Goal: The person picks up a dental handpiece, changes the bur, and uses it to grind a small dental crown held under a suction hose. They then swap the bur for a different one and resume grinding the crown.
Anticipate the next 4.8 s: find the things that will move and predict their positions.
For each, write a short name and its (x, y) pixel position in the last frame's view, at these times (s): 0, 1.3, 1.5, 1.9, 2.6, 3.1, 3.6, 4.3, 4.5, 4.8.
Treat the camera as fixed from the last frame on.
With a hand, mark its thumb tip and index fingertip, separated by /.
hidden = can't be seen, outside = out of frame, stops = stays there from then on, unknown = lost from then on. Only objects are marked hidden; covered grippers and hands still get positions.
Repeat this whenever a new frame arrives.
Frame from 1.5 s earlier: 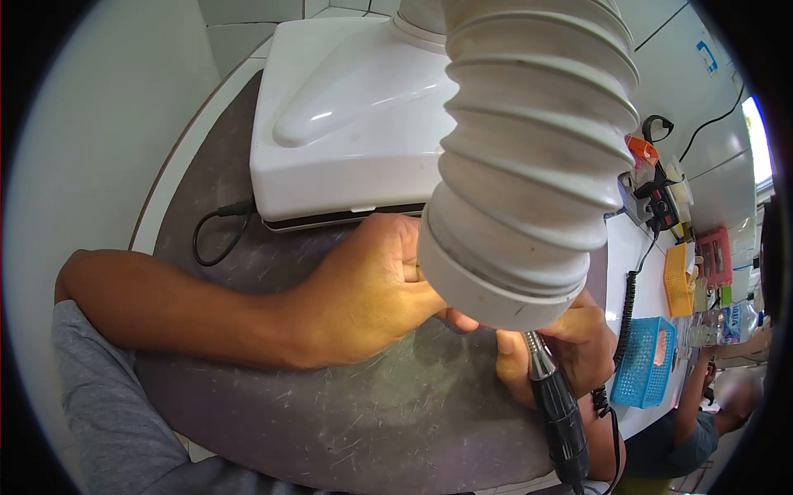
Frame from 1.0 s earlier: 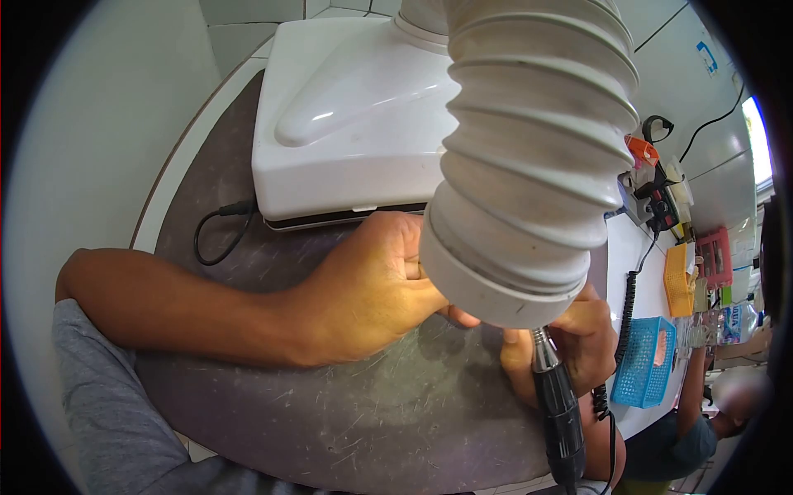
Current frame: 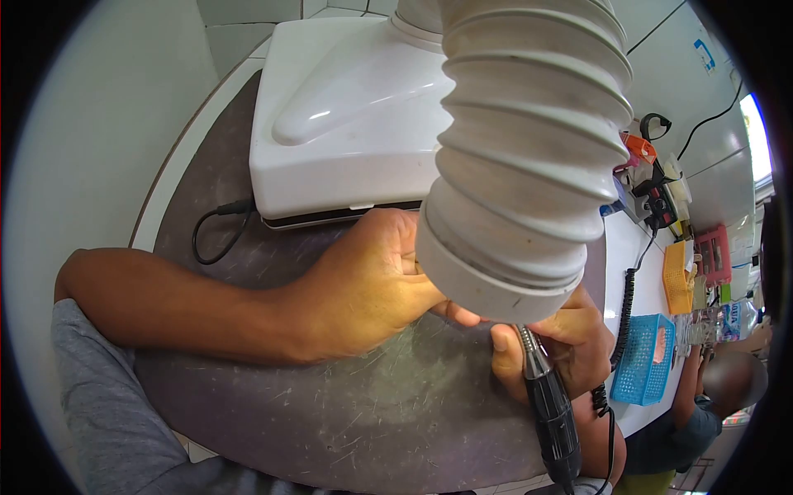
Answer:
black dental handpiece: (550, 407) (556, 405) (556, 404) (561, 406) (566, 411) (557, 410) (555, 405) stops
left hand: (481, 289)/(499, 269) (489, 291)/(503, 265) (488, 288)/(500, 265) (487, 281)/(501, 264) (482, 282)/(501, 248) (483, 285)/(499, 256) (490, 286)/(502, 258) (488, 284)/(496, 259) (488, 287)/(496, 262) (485, 285)/(493, 266)
right hand: (489, 314)/(531, 295) (492, 319)/(536, 297) (489, 322)/(530, 301) (497, 327)/(543, 304) (503, 335)/(543, 312) (493, 331)/(537, 308) (497, 323)/(543, 302) (488, 324)/(531, 304) stops

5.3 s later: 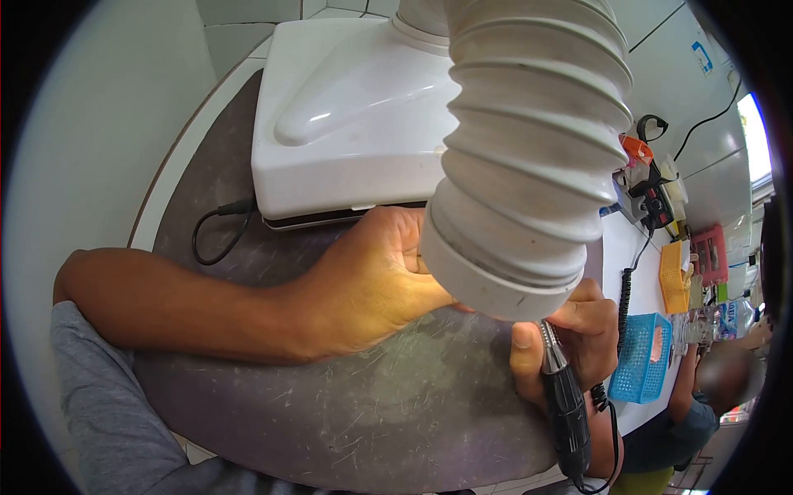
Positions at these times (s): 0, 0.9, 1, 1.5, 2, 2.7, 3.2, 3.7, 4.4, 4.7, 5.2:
left hand: (495, 281)/(498, 259) (492, 285)/(490, 277) (490, 283)/(488, 276) (490, 284)/(489, 276) stops
right hand: (505, 321)/(546, 301) (492, 325)/(533, 300) (490, 326)/(530, 301) (493, 324)/(533, 298) (493, 323)/(533, 300) (491, 319)/(532, 301) (488, 318)/(530, 297) (491, 318)/(533, 297) (493, 314)/(530, 294) (492, 317)/(530, 295) (499, 318)/(537, 296)

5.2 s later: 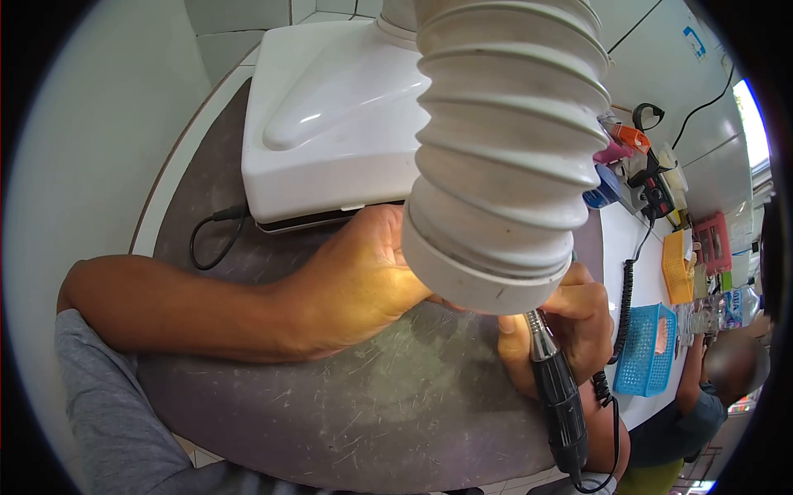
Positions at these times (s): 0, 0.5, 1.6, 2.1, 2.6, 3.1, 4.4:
left hand: (484, 279)/(493, 258) (481, 281)/(494, 241) (491, 284)/(497, 251) (488, 291)/(497, 248) (492, 284)/(500, 248) (484, 277)/(498, 237) unknown

